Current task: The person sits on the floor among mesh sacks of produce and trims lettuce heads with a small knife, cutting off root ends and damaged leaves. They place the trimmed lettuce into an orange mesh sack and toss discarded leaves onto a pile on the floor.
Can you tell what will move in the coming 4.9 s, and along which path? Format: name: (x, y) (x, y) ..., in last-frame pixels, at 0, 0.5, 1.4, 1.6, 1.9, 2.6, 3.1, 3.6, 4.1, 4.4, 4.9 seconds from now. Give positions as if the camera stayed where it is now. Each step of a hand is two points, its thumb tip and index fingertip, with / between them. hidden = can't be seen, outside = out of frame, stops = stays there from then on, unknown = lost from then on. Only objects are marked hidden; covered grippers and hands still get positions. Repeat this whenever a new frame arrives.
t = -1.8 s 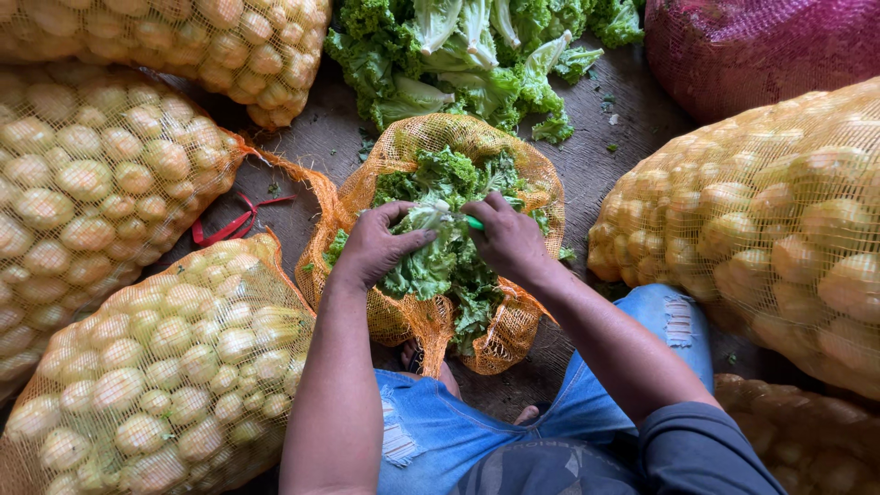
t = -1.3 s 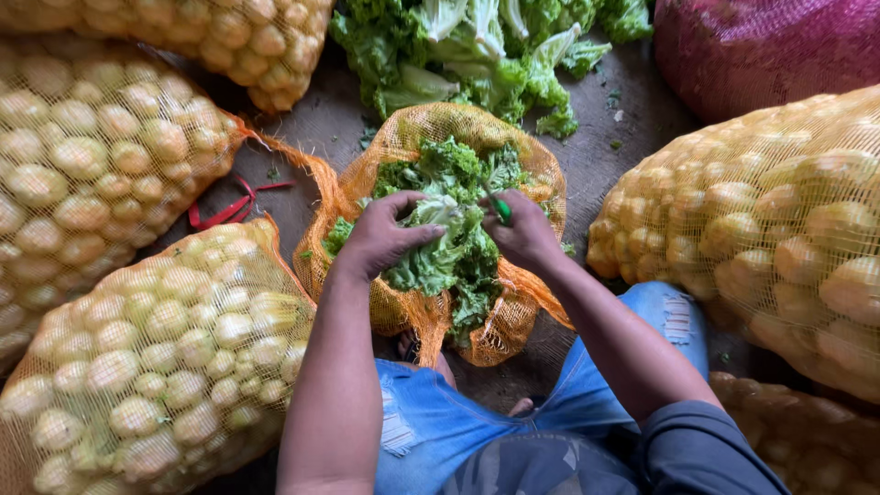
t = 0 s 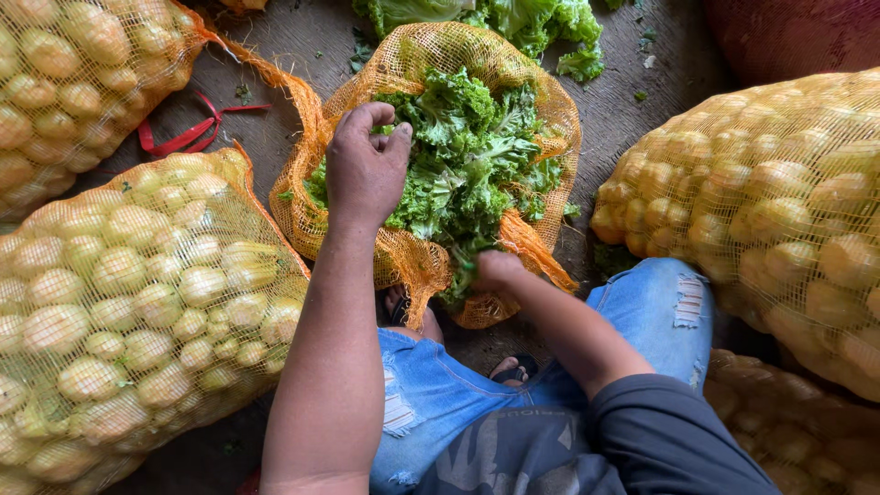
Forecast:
small green-handled knife: hidden (446, 243) (493, 120) (556, 123) (550, 153) (497, 103) (502, 82) (453, 119) (440, 125) (460, 113) (472, 114)
green lettuce head: (461, 254) (455, 213) (453, 142) (474, 133) (479, 158) (466, 186) (460, 185) (459, 202) (448, 200) (453, 202) (453, 207)
left hand: (406, 127)/(393, 111) (410, 126)/(397, 110) (396, 110)/(391, 102) (404, 121)/(398, 113) (450, 144)/(450, 124) (460, 166)/(449, 126) (449, 167)/(450, 133) (449, 173)/(446, 141) (436, 140)/(430, 147) (448, 155)/(438, 141) (450, 166)/(448, 142)
right hand: (462, 284)/(474, 270) (468, 242)/(440, 223) (465, 136)/(471, 120) (514, 148)/(517, 129) (518, 183)/(517, 161) (479, 139)/(476, 127) (498, 126)/(493, 102) (461, 162)/(468, 150) (439, 171)/(442, 142) (447, 161)/(449, 142) (464, 161)/(451, 144)

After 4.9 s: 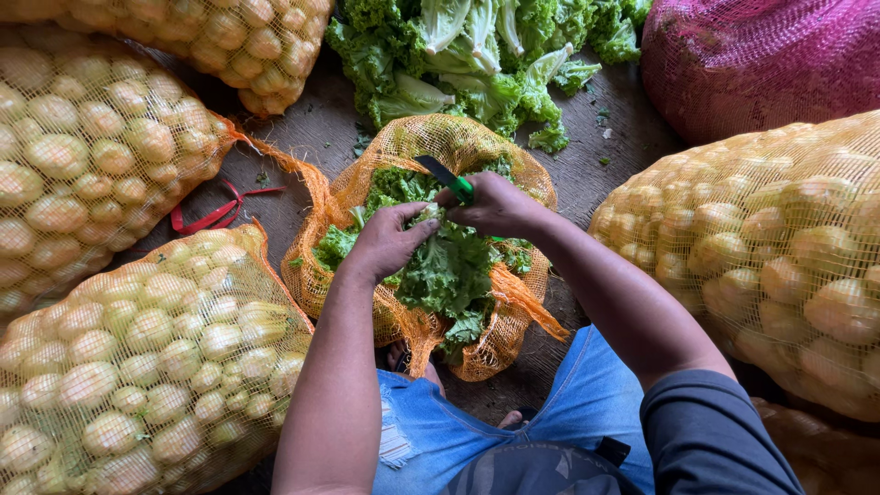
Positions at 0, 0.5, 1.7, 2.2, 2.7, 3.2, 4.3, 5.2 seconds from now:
small green-handled knife: (454, 183) (445, 206) (470, 192) (459, 193) (472, 228) (493, 221) (540, 339) (415, 322)
green lettuce head: (443, 261) (441, 268) (437, 269) (429, 273) (429, 264) (435, 261) hidden hidden
left hand: (438, 225)/(436, 206) (441, 234)/(439, 223) (441, 246)/(441, 223) (439, 252)/(440, 228) (435, 243)/(427, 227) (438, 250)/(428, 230) (390, 316)/(414, 289) (374, 391)/(371, 392)
right hand: (450, 221)/(439, 208) (445, 228)/(446, 209) (457, 219)/(452, 210) (458, 229)/(459, 222) (469, 237)/(468, 222) (478, 223)/(476, 220) (481, 366)/(484, 344) (350, 339)/(352, 283)

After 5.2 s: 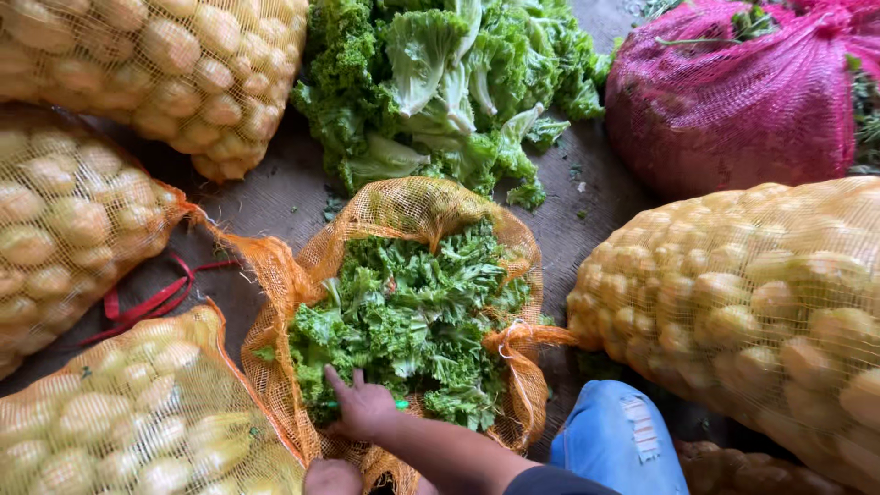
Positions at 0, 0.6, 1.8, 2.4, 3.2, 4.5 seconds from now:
small green-handled knife: (400, 404) (401, 329) (526, 337) (446, 390) (450, 452) (405, 326)
green lettuce head: hidden hidden (395, 396) (400, 398) (395, 422) (363, 381)
green lettuce head: hidden (372, 341) (464, 389) stops
open orange mesh sack: (406, 323) (409, 313) (423, 306) stops
left hand: (355, 486)/(352, 487) (357, 487)/(356, 482) (398, 377)/(401, 353) (402, 389)/(395, 358) (403, 397)/(389, 375) (360, 368)/(349, 330)
right hand: (326, 434)/(326, 364) (403, 351)/(402, 342) (509, 344)/(514, 313) (432, 396)/(444, 390) (409, 405)/(422, 414) (396, 351)/(393, 325)

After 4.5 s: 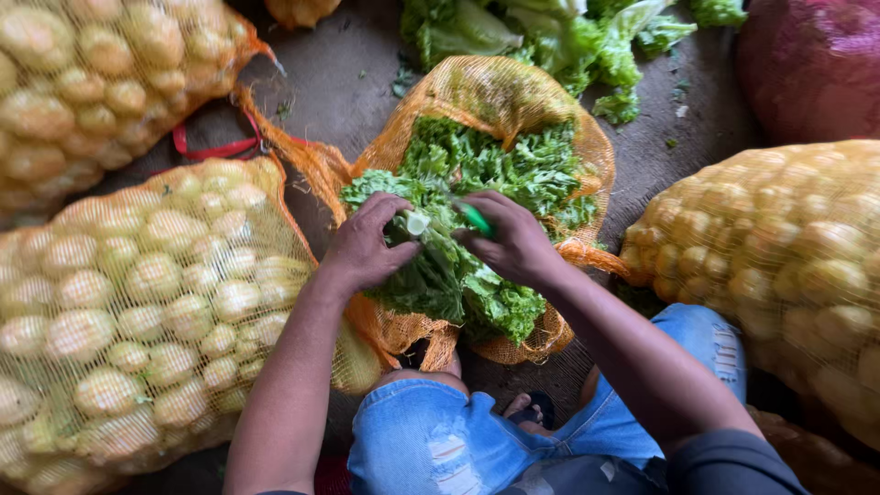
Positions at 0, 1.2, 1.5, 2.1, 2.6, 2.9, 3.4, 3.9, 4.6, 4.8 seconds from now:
small green-handled knife: (470, 213) (470, 144) (530, 140) (494, 152) (483, 164) (487, 158) (481, 170) (507, 139) (500, 173) (511, 168)
green lettuce head: (417, 258) (478, 240) (456, 219) (489, 234) (479, 243) (478, 247) (463, 247) (462, 239) (461, 242) (484, 243)
left hand: (416, 246)/(411, 207) (468, 204)/(465, 165) (430, 208)/(447, 161) (469, 194)/(479, 170) (471, 209)/(480, 178) (464, 220)/(476, 187) (454, 199)/(461, 170) (449, 195)/(455, 168) (483, 209)/(481, 184) (493, 209)/(494, 185)
right hand: (457, 236)/(459, 210) (493, 189)/(499, 171) (521, 181)/(524, 152) (496, 196)/(495, 176) (506, 193)/(514, 185) (509, 179)/(518, 173) (477, 205)/(475, 177) (504, 177)/(489, 146) (502, 211)/(488, 175) (514, 200)/(500, 171)

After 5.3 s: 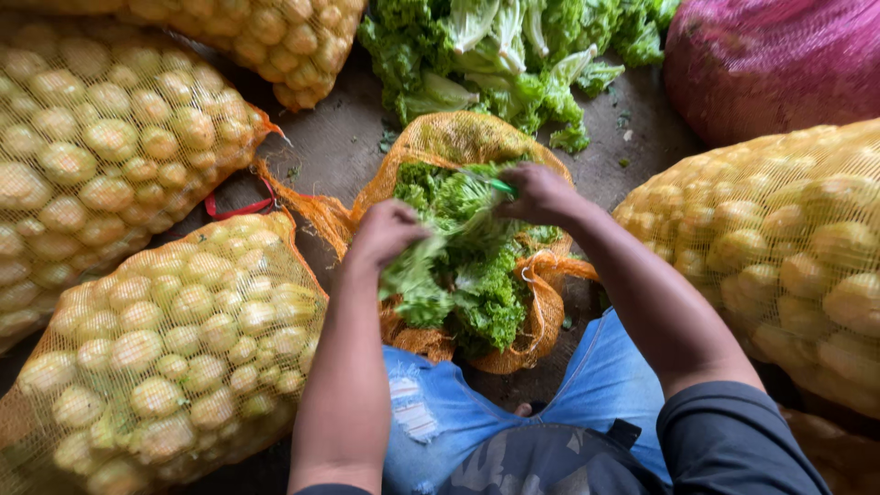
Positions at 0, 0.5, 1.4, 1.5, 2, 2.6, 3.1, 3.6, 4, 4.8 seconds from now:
small green-handled knife: (498, 186) (543, 90) (492, 302) (507, 291) (520, 255) (484, 274) (486, 260) (481, 267) (474, 263) (488, 231)
green lettuce head: (465, 227) (475, 123) hidden hidden hidden hidden hidden hidden hidden hidden
green lettuce head: (488, 309) (488, 309) (470, 307) (476, 305) (460, 284) (433, 269) (455, 269) stops
left hand: (431, 230)/(421, 222) (396, 201)/(380, 194) (406, 200)/(391, 189) (413, 201)/(398, 189) (452, 256)/(453, 258) (444, 256)/(441, 236) (457, 249)/(450, 237) (443, 257)/(445, 233) (446, 260)/(452, 239) (439, 261)/(442, 231)
right hand: (496, 214)/(499, 190) (521, 99)/(517, 110) (509, 316)/(504, 304) (520, 308)/(514, 297) (509, 284)/(504, 270) (461, 292)/(460, 287) (462, 270)/(465, 253) (479, 272)/(477, 274) (474, 278)/(475, 283) (483, 255)/(481, 253)

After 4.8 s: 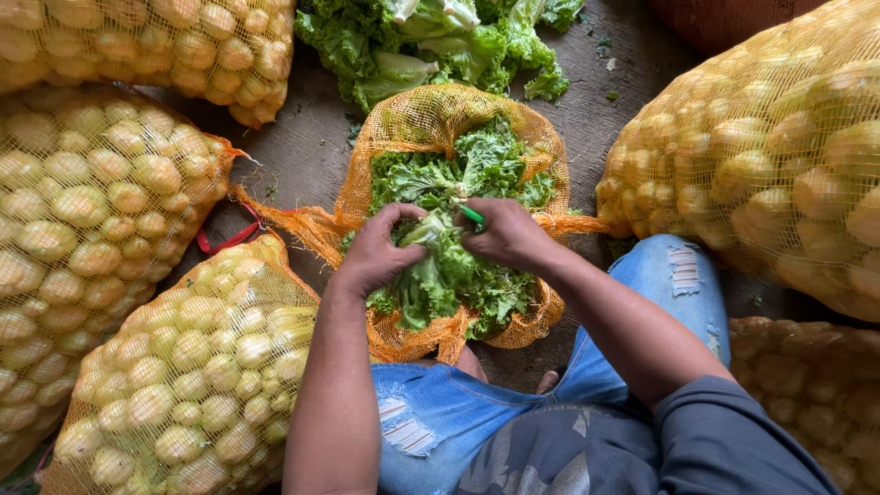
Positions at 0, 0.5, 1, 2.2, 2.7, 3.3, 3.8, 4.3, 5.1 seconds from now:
small green-handled knife: (467, 212) (454, 204) (454, 207) (484, 191) (490, 171) (439, 180) (425, 182) (492, 176) (434, 214)
green lettuce head: (433, 268) (426, 283) (425, 261) (466, 251) (456, 222) (434, 257) (403, 250) (366, 263) (382, 276)
left hand: (422, 255)/(420, 223) (413, 247)/(421, 223) (413, 232)/(409, 213) (455, 236)/(452, 215) (426, 226)/(404, 199) (428, 233)/(435, 213) (381, 214)/(391, 202) (349, 226)/(378, 186) (397, 233)/(401, 216)
right hand: (467, 238)/(465, 236) (443, 245)/(439, 226) (472, 224)/(475, 217) (471, 230)/(454, 207) (472, 200)/(480, 176) (438, 222)/(440, 213) (447, 202)/(453, 199) (469, 198)/(468, 193) (425, 233)/(402, 207)

